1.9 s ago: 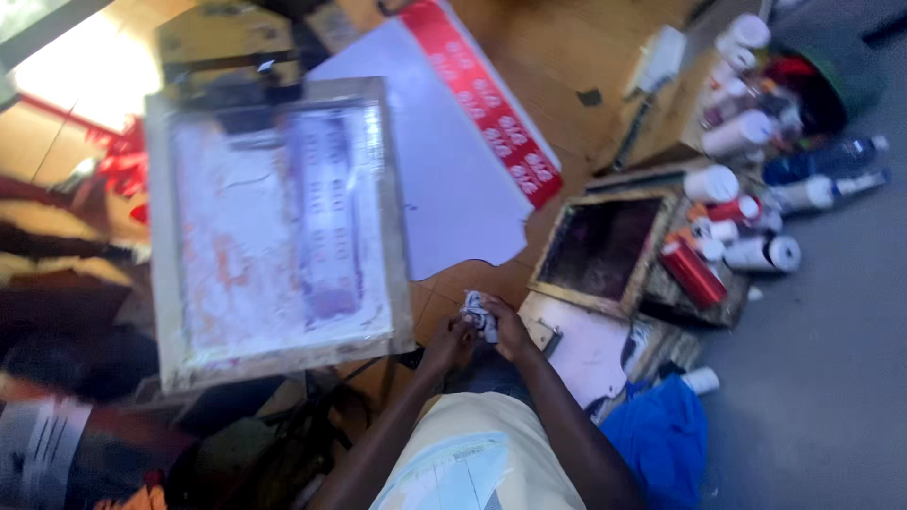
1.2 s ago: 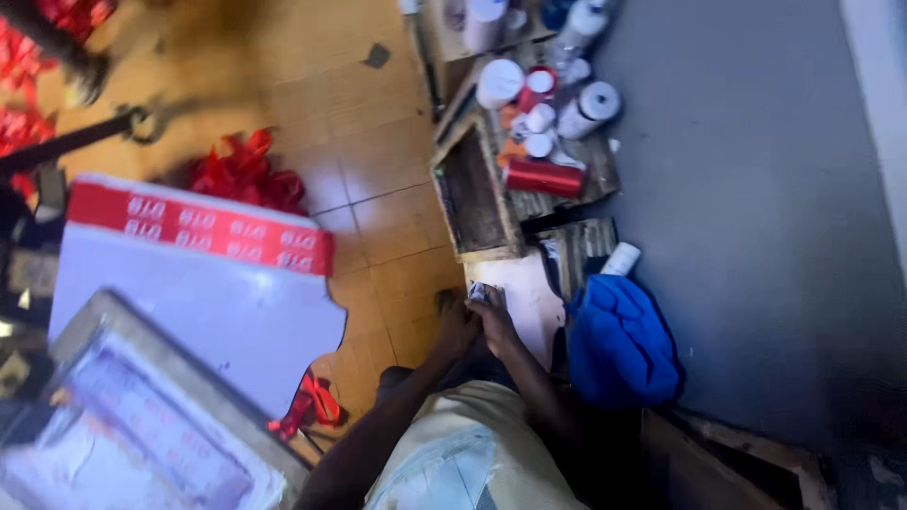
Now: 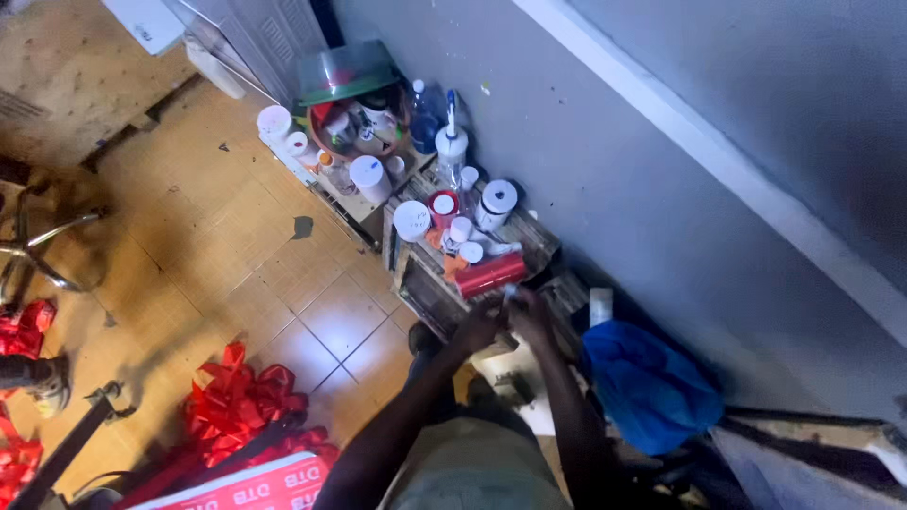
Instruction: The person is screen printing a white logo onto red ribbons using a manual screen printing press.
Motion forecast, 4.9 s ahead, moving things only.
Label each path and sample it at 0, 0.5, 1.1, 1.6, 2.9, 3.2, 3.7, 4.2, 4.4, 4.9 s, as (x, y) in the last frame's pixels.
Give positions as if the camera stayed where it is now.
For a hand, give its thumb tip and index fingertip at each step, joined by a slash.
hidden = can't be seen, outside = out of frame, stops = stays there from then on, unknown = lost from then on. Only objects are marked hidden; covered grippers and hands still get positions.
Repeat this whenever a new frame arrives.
wooden screen printing frame: outside outside outside outside outside outside outside (267, 504) (276, 489) (285, 478)
small crumpled stained rag: (510, 292) (517, 231) (517, 231) (517, 231) hidden hidden hidden hidden hidden hidden
left hand: (496, 292)/(503, 300) (481, 286)/(487, 282) (413, 390)/(417, 385) outside outside outside outside outside outside outside
right hand: (505, 300)/(508, 293) (490, 281)/(483, 277) (410, 357)/(426, 372) outside outside outside outside (294, 409)/(298, 412) (304, 404)/(303, 390) (308, 401)/(303, 389)

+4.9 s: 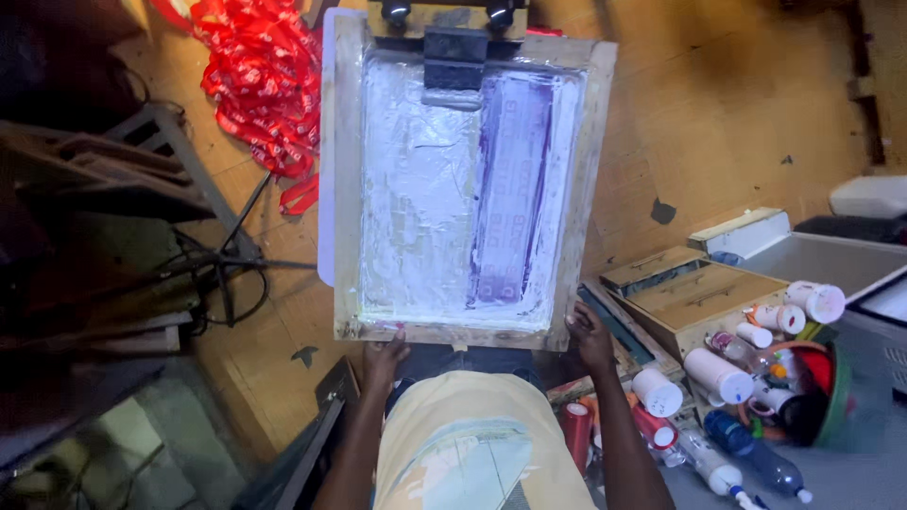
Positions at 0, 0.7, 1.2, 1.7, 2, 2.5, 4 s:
small dark squeegee: (453, 67) (453, 67) (404, 90) (387, 170) (422, 290) (438, 278) (443, 268)
left hand: (404, 329)/(392, 322) (434, 336)/(418, 322) (428, 331)/(399, 323) (427, 335)/(412, 331) (431, 333)/(408, 331) (432, 326)/(400, 332) (425, 331)/(393, 333)
right hand: (565, 314)/(572, 300) (567, 319)/(571, 304) (454, 55)/(438, 10) (454, 169)/(436, 148) (488, 293)/(471, 271) (474, 283)/(463, 274) (478, 280)/(465, 268)

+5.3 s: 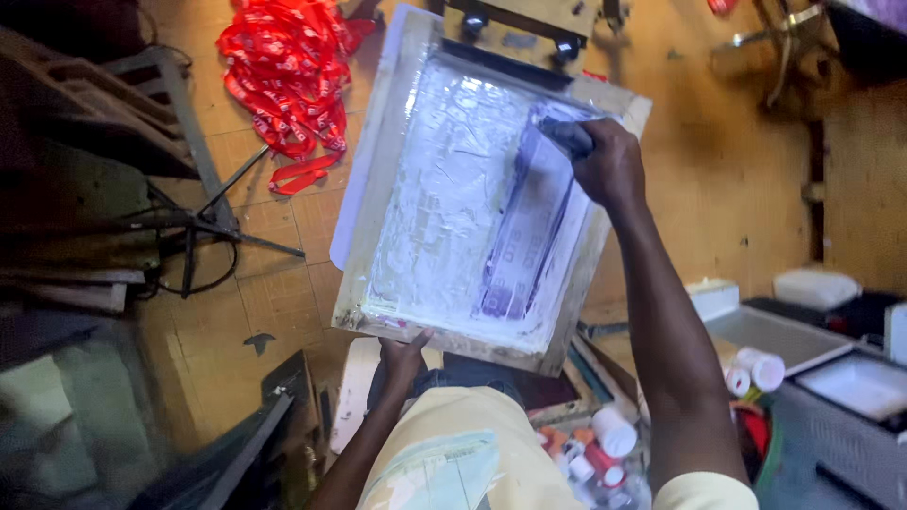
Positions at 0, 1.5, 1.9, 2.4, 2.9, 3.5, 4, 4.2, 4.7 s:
wooden screen printing frame: (485, 198) (502, 210) (462, 197) (380, 181) (357, 191) (369, 46) stops
small dark squeegee: (564, 136) outside stops
red printed ribbon: hidden hidden hidden hidden (596, 287) (596, 287) (580, 220) (580, 211) (580, 207)
left hand: (429, 334)/(394, 329) (414, 388)/(420, 404) (355, 410)/(377, 402) (454, 364)/(451, 379) (538, 355)/(530, 353) (541, 333)/(533, 322) (503, 322)/(509, 313) (502, 324)/(503, 318) (504, 314)/(503, 314)
right hand: (576, 148)/(569, 127) (737, 499)/(705, 462) outside outside (547, 502)/(484, 459) (600, 324)/(584, 326) (612, 120)/(613, 107) (618, 78)/(634, 57) (599, 55)/(595, 69)

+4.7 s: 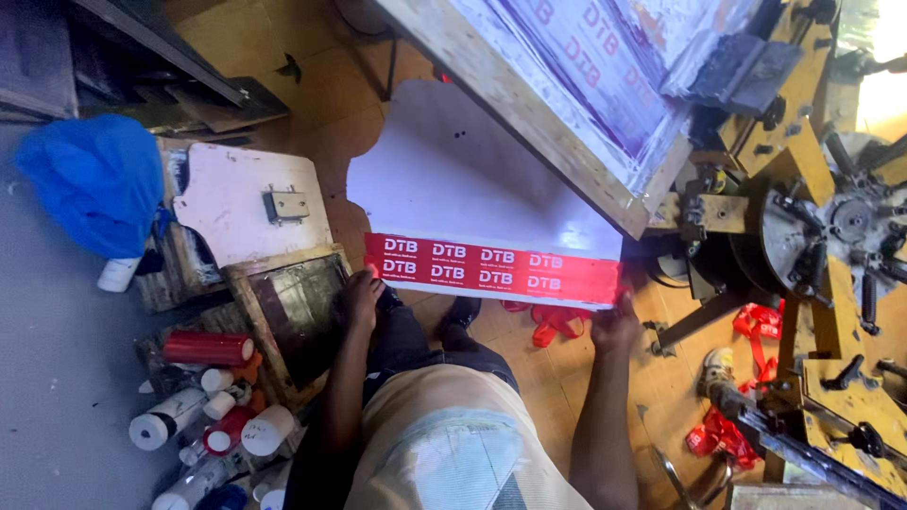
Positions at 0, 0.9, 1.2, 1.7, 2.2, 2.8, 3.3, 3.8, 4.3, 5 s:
red printed ribbon: (493, 279) (451, 275) (445, 297) (427, 278) (397, 269) (374, 266) (381, 266) (381, 267) (387, 267) (424, 269)
left hand: (371, 265)/(369, 268) (372, 259)/(371, 265) (358, 250)/(359, 248) (253, 241)/(255, 239) (208, 247)/(212, 238) (172, 226)/(175, 231) (178, 237)/(185, 237) (177, 244)/(188, 238) (175, 236)/(184, 232) (224, 253)/(212, 229)
right hand: (629, 287)/(617, 288) (568, 290)/(573, 287) (581, 326)/(593, 316) (644, 311)/(644, 317) (620, 305)/(616, 301) (611, 301)/(611, 298) (604, 300)/(607, 298) (594, 308)/(600, 301) (598, 308)/(603, 290) (623, 302)/(619, 305)

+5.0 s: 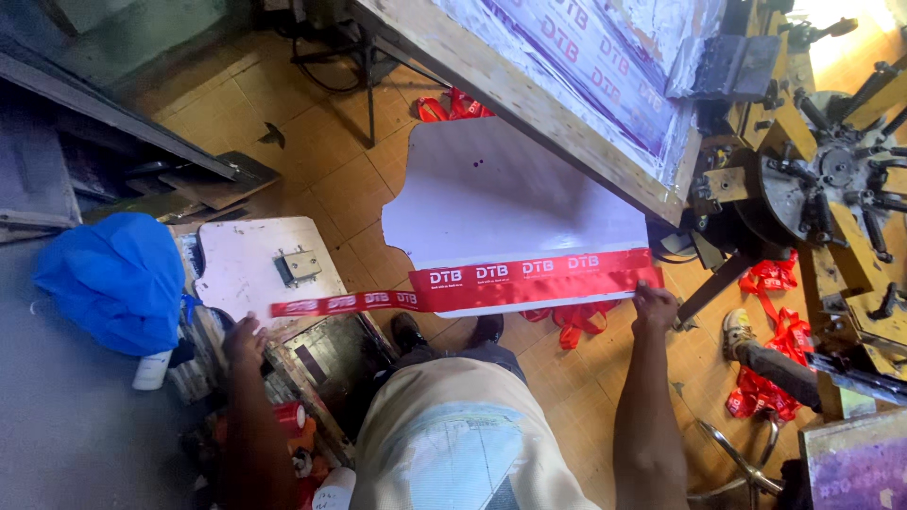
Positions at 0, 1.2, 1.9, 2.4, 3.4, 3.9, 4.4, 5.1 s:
red printed ribbon: (461, 297) (528, 287) stops
red printed ribbon: (533, 268) (529, 270) (534, 266) (554, 265) (530, 276) (452, 277) (439, 279) (435, 278)
left hand: (275, 323)/(258, 303) (411, 282)/(403, 290) (422, 279)/(416, 285) (436, 279)/(429, 282) (311, 296)/(302, 292) (232, 291)/(236, 288) (217, 293)/(229, 291) (216, 298)/(227, 296)
right hand: (658, 286)/(654, 290) (647, 269)/(653, 277) (661, 243)/(644, 250) (678, 258)/(686, 258) (766, 270)/(767, 255) (650, 270)/(659, 261) (647, 270)/(651, 268) (649, 263)/(657, 276)

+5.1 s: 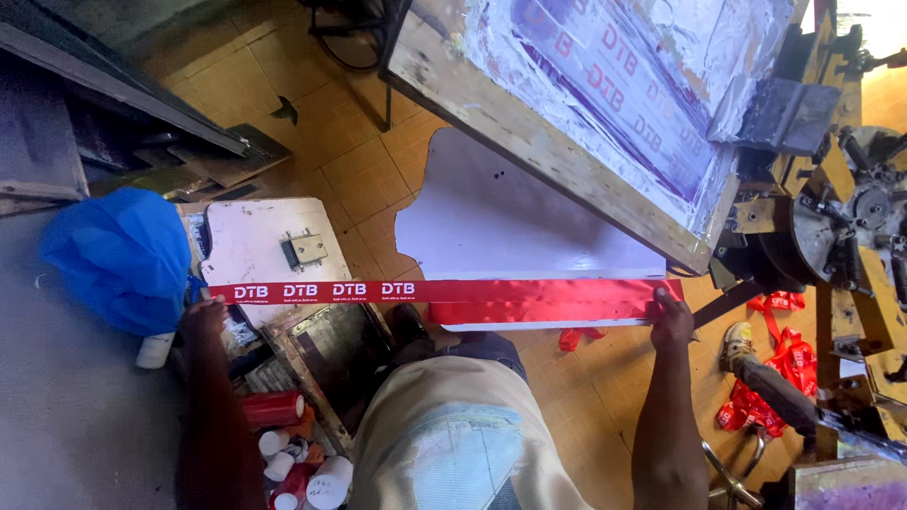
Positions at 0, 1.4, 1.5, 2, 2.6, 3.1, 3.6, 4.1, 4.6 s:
wooden screen printing frame: (616, 85) (616, 85) (616, 85) (616, 85) (616, 85) (661, 5) (657, 186) (556, 277) (530, 279)
red printed ribbon: (442, 290) (473, 285) (506, 290) (546, 294) (546, 294) (546, 294) hidden hidden hidden
left hand: (215, 289)/(227, 287) (300, 267)/(302, 266) (365, 272)/(372, 271) (472, 313)/(473, 283) (457, 315)/(454, 295) (430, 309)/(430, 302) (395, 312)/(398, 303) (364, 316)/(401, 307) (389, 328)/(395, 334)
right hand: (664, 289)/(670, 303) (631, 286)/(647, 293) (575, 283)/(573, 286) (573, 293)/(571, 294) (578, 258)/(582, 258) (630, 228)/(637, 225) (530, 347)/(572, 337) (529, 442)/(535, 427) (609, 283)/(618, 283)

